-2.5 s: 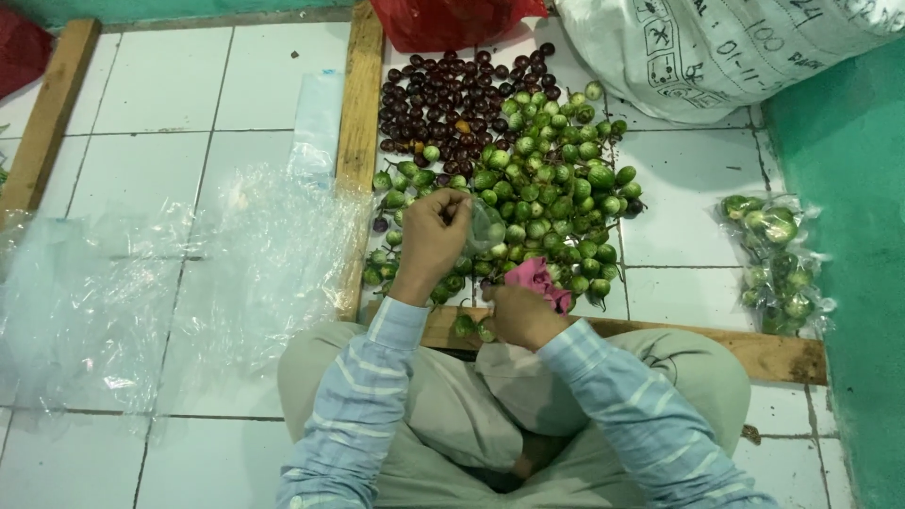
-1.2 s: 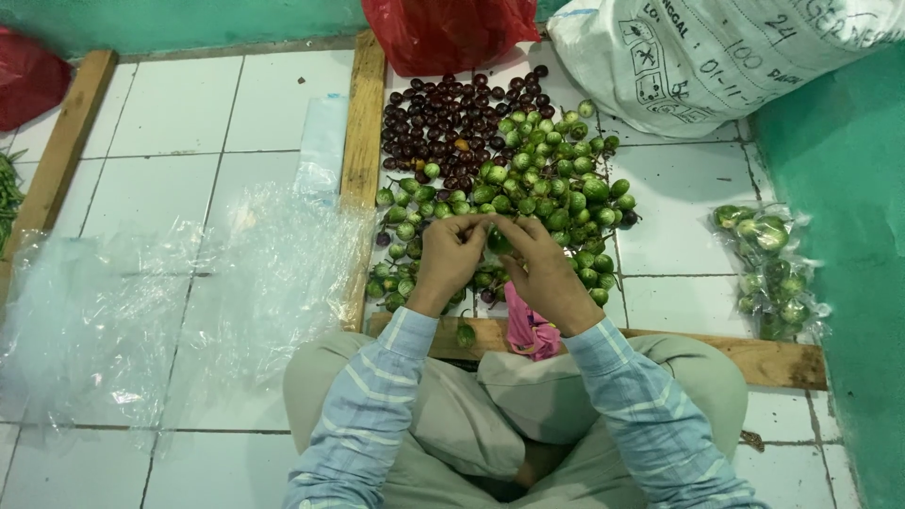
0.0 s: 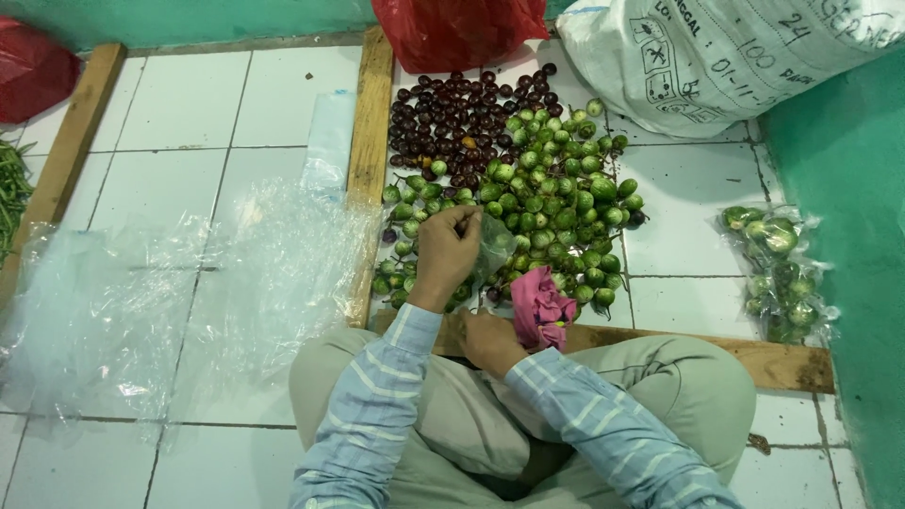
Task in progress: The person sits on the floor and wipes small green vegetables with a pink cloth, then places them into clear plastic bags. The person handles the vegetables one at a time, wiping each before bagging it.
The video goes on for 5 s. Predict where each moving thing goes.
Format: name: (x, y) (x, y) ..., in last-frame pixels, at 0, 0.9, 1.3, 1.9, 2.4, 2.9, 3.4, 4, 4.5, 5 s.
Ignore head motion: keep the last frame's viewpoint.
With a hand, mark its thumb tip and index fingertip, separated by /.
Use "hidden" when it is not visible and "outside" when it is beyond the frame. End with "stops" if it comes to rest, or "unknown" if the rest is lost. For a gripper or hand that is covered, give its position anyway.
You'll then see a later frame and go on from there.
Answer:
small clear plastic bag: (491, 246) (496, 256) (497, 246) (509, 255) (539, 241) (497, 294) (495, 277) (539, 202) (508, 301) (516, 252)
small round green eggplant: (464, 328) (500, 238) hidden hidden hidden hidden hidden hidden hidden hidden
left hand: (473, 214)/(480, 210) (486, 221)/(490, 214) (482, 217)/(490, 208) (503, 253)/(504, 205) (524, 252)/(533, 270) (508, 297)/(511, 303) (507, 259)/(515, 280) (523, 236)/(538, 224) (528, 278)/(532, 276) (510, 229)/(521, 220)
right hand: (461, 338)/(462, 314) (502, 242)/(492, 228) (515, 237)/(515, 199) (518, 226)/(509, 241) (587, 195)/(568, 208) (520, 281)/(514, 280) (528, 241)/(537, 264) (514, 272)/(510, 276) (518, 272)/(518, 276) (518, 241)/(515, 225)

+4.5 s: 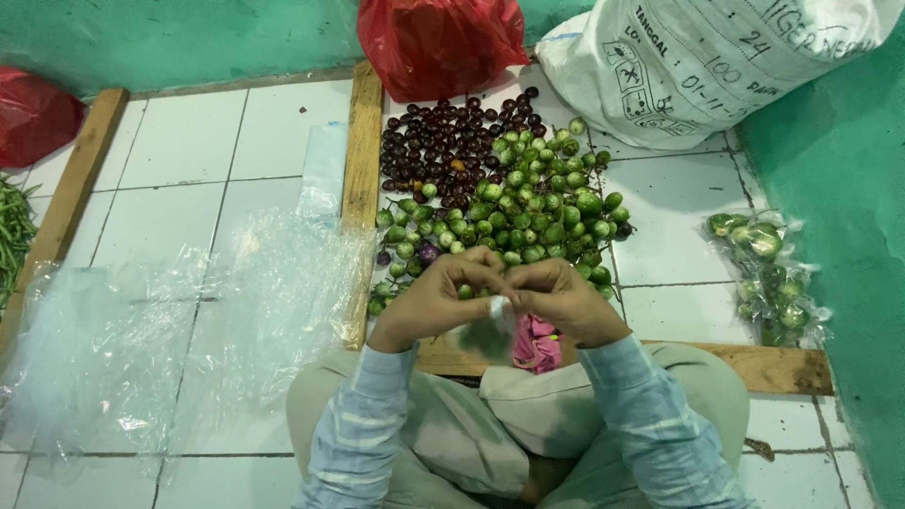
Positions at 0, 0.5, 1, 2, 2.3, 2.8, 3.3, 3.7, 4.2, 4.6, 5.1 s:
pink cloth: (536, 345) (536, 345) (536, 345) (536, 345) (536, 345) (536, 345) (536, 345) (536, 345) (536, 345) (531, 314) (495, 332)
small clear plastic bag: (491, 328) (498, 280) (501, 282) (484, 286) (505, 300) (727, 286) (814, 335) (809, 334) (794, 339) stops
left hand: (511, 305)/(515, 302) (495, 256)/(505, 247) (500, 260)/(512, 251) (464, 254)/(459, 260) (493, 258)/(495, 262) (709, 280)/(704, 258) (780, 324)/(792, 315) (780, 326)/(789, 319) (690, 275)/(690, 265) (498, 308)/(495, 299) (473, 308)/(466, 308)
right hand: (503, 298)/(503, 302) (502, 268)/(498, 253) (508, 268)/(504, 256) (475, 305)/(482, 278) (504, 302)/(506, 305) (731, 275)/(724, 277) (797, 336)/(834, 343) (779, 344)/(820, 342) (716, 284)/(755, 282) (528, 319)/(547, 331) (510, 337)/(503, 317)

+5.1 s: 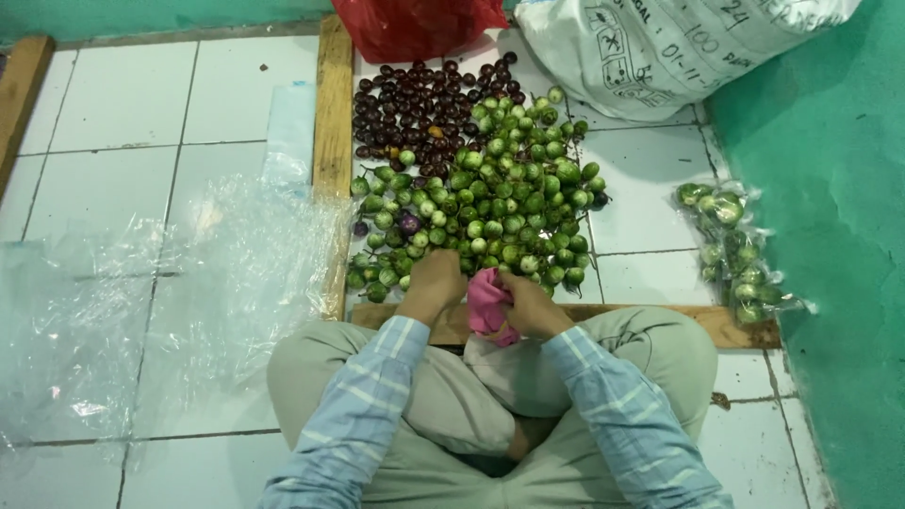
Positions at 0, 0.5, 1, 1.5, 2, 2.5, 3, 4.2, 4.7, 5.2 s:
pink cloth: (488, 304) (552, 244) (565, 233) (537, 190) (523, 206) (522, 204) (516, 217) (501, 229) (513, 223) (508, 234)
green eggplant with long stem: hidden (461, 215) (470, 220) (502, 206) (510, 206) (504, 211) (511, 212) (490, 219) (498, 218) (503, 215)
left hand: (462, 281)/(454, 281) (459, 238)/(483, 221) (469, 229)/(467, 210) (520, 220)/(525, 192) (516, 213)/(519, 189) (512, 217)/(519, 198) (517, 216)/(521, 207) (492, 215)/(492, 216) (500, 209)/(499, 205) (516, 228)/(507, 209)
right hand: (500, 308)/(493, 289) (572, 233)/(558, 220) (581, 224)/(569, 221) (529, 190)/(575, 147) (544, 185)/(523, 208) (515, 203)/(538, 171) (530, 204)/(520, 212) (499, 232)/(504, 208) (513, 211)/(506, 201) (524, 211)/(511, 213)

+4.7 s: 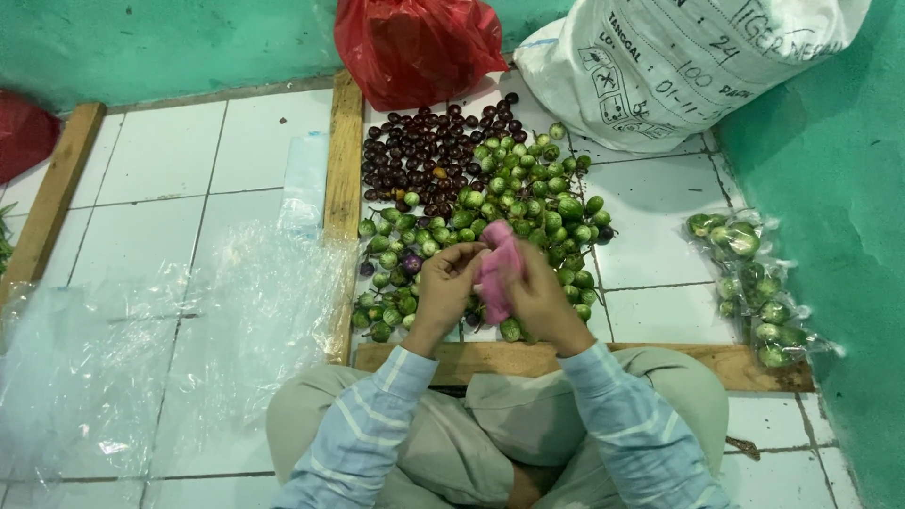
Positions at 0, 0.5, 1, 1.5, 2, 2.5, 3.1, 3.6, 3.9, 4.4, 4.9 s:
pink cloth: (499, 269) (499, 277) (507, 272) (537, 251) (522, 260) (515, 261) (521, 251) (532, 250) (502, 262) (518, 257) (550, 235)
green eggplant with long stem: (486, 263) (490, 260) (494, 262) (499, 258) (500, 262) (497, 265) (494, 251) (504, 260) (490, 268) (500, 265) (504, 275)
left hand: (487, 254)/(487, 249) (502, 273)/(495, 253) (501, 281)/(506, 243) (490, 258)/(494, 240) (506, 270)/(501, 242) (510, 287)/(506, 259) (489, 257)/(489, 249) (488, 255)/(500, 256) (481, 258)/(489, 263) (502, 269)/(499, 251) (506, 273)/(501, 259)
right hand: (492, 260)/(488, 249) (508, 257)/(498, 258) (504, 253)/(487, 252) (548, 230)/(525, 240) (520, 246)/(510, 270) (496, 256)/(499, 273) (515, 227)/(499, 252) (550, 237)/(525, 270) (485, 270)/(496, 260) (505, 249)/(493, 262) (567, 218)/(554, 242)

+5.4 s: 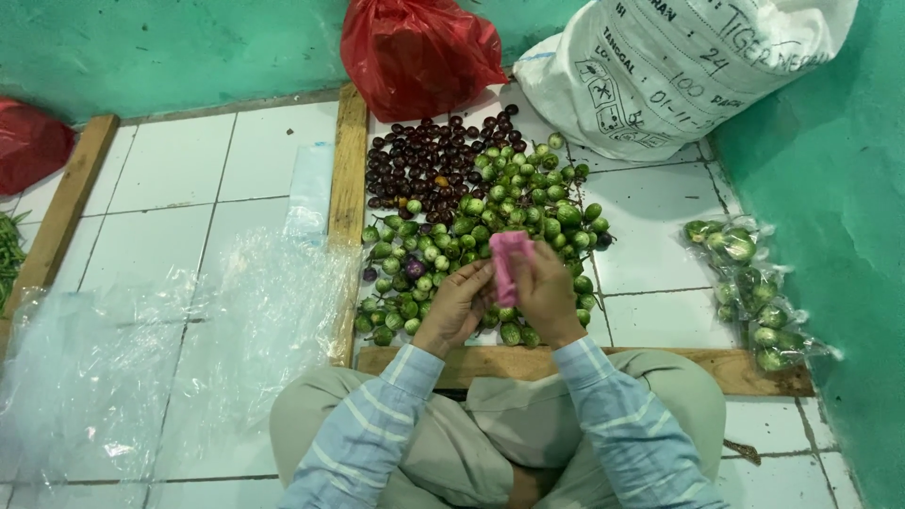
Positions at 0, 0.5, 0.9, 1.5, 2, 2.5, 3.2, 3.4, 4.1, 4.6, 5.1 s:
pink cloth: (511, 263) (508, 276) (531, 259) (553, 239) (493, 274) (558, 243) (557, 251) (556, 249) (577, 243) (572, 236) (565, 225)
green eggplant with long stem: (496, 276) (497, 265) (490, 257) (500, 277) (482, 283) (464, 332) hidden hidden hidden (472, 368) (472, 368)
left hand: (492, 265)/(499, 264) (489, 268)/(494, 245) (490, 266)/(489, 245) (501, 283)/(497, 262) (478, 272)/(486, 281) (484, 342)/(469, 331) (474, 360)/(464, 368) (476, 356)/(458, 360) (522, 328)/(518, 305) (506, 267)/(499, 253) (485, 252)/(469, 239)
right hand: (507, 254)/(501, 272) (490, 271)/(496, 296) (536, 237)/(514, 269) (562, 225)/(550, 247) (483, 276)/(496, 280) (568, 219)/(556, 252) (592, 227)/(563, 230) (593, 226)/(561, 227) (613, 213)/(582, 221) (609, 212)/(580, 210) (592, 206)/(568, 207)

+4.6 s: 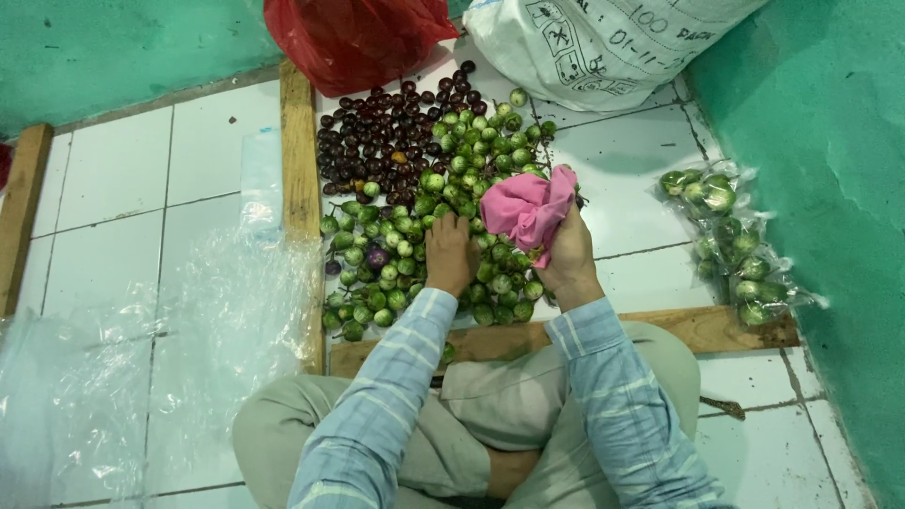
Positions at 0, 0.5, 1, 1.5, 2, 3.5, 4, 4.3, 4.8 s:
pink cloth: (526, 209) (520, 197) (521, 200) (513, 199) (510, 202) (458, 254) (455, 255) (460, 241) (473, 239)
small dark eggplant: hidden hidden hidden hidden (392, 216) (442, 251) (443, 250) (435, 254) (447, 273)
left hand: (474, 241)/(465, 227) (452, 227)/(435, 214) (448, 216)/(436, 201) (394, 238)/(397, 227) (400, 213)/(404, 215) (438, 241)/(446, 249) (452, 255)/(449, 251) (446, 257)/(443, 241) (454, 276)/(455, 260)
right hand: (563, 180)/(532, 180) (547, 172)/(522, 176) (550, 180)/(525, 176) (541, 175)/(515, 176) (531, 172)/(510, 192) (455, 241)/(456, 274) (454, 249)/(458, 257) (469, 231)/(449, 219) (472, 220)/(461, 225)

